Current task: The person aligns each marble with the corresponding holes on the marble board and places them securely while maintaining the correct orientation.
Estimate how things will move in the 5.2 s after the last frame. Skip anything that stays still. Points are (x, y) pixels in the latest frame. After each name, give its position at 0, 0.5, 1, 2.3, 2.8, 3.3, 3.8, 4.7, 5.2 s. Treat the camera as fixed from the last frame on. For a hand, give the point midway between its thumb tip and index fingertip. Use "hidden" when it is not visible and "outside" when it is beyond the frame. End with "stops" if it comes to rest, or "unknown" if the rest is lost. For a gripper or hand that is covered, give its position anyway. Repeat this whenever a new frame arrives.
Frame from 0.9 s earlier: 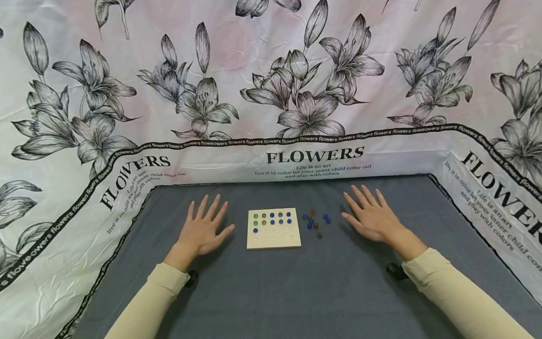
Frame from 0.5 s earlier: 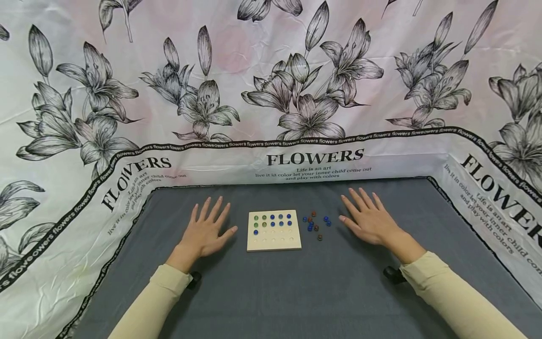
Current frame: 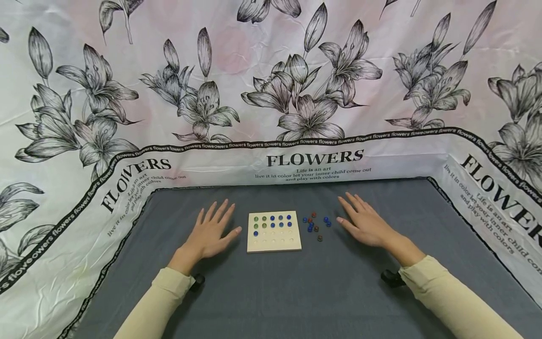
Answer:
light blue glass marble: (329, 224) (329, 224) (329, 224) (327, 224) (319, 225) (303, 222) (290, 224) (271, 235) (261, 239)
right hand: (342, 207) (340, 208) (337, 209) (331, 224) (323, 222) (307, 221) (293, 224) (274, 235) (264, 239)

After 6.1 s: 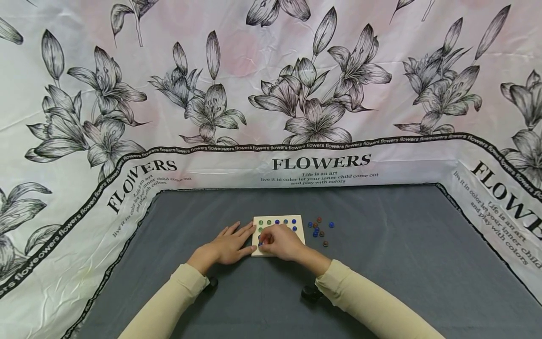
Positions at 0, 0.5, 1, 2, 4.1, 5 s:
right hand: (264, 244) (268, 245) (285, 246) (323, 236) (333, 224) (335, 226)

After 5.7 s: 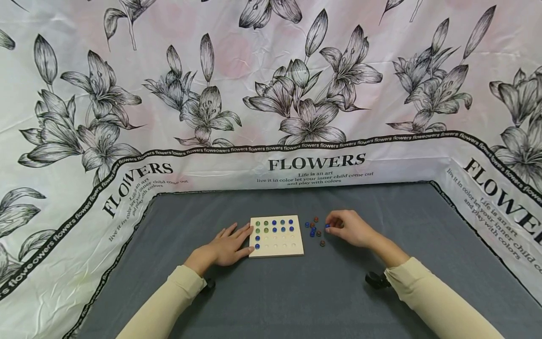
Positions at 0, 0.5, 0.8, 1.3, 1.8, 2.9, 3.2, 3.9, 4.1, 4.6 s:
blue glass marble: (327, 226) (318, 227) (315, 226) (308, 227) (300, 226) (282, 230) (278, 232) (271, 237) stops
right hand: (329, 227) (321, 228) (316, 228) (309, 227) (302, 227) (284, 232) (280, 234) (273, 238) stops

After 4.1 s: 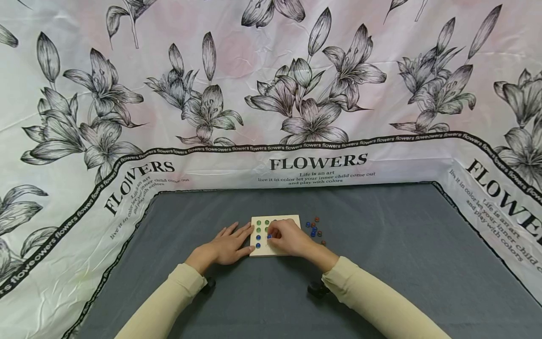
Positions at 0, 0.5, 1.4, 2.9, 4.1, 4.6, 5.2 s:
blue glass marble: (313, 233) (313, 233) hidden hidden (312, 230) (310, 228) (294, 231)
right hand: (272, 237) (270, 236) (279, 237) (315, 231) (317, 233) (312, 230) (297, 232)

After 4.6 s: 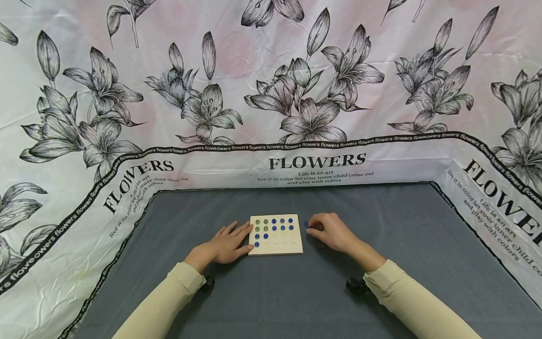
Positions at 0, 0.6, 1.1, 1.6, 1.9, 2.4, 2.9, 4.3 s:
blue glass marble: (308, 227) (293, 230) (282, 231) (276, 235) (273, 238) (268, 242) stops
right hand: (311, 229) (296, 231) (284, 232) (278, 236) (275, 238) (271, 243) (269, 245) (296, 237)

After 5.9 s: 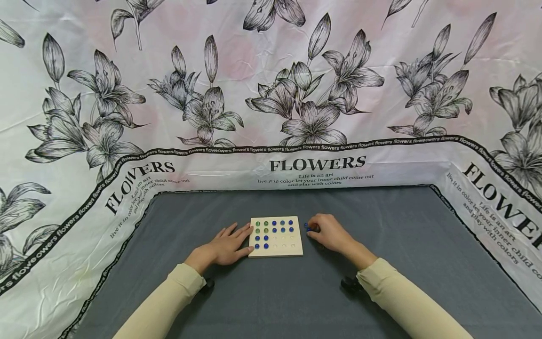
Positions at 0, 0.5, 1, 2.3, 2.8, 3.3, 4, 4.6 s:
blue glass marble: (309, 230) hidden hidden (286, 234) (275, 235) stops
right hand: (311, 230) (311, 231) (312, 231) (287, 235) (278, 237) (277, 236) (293, 231) (309, 227)

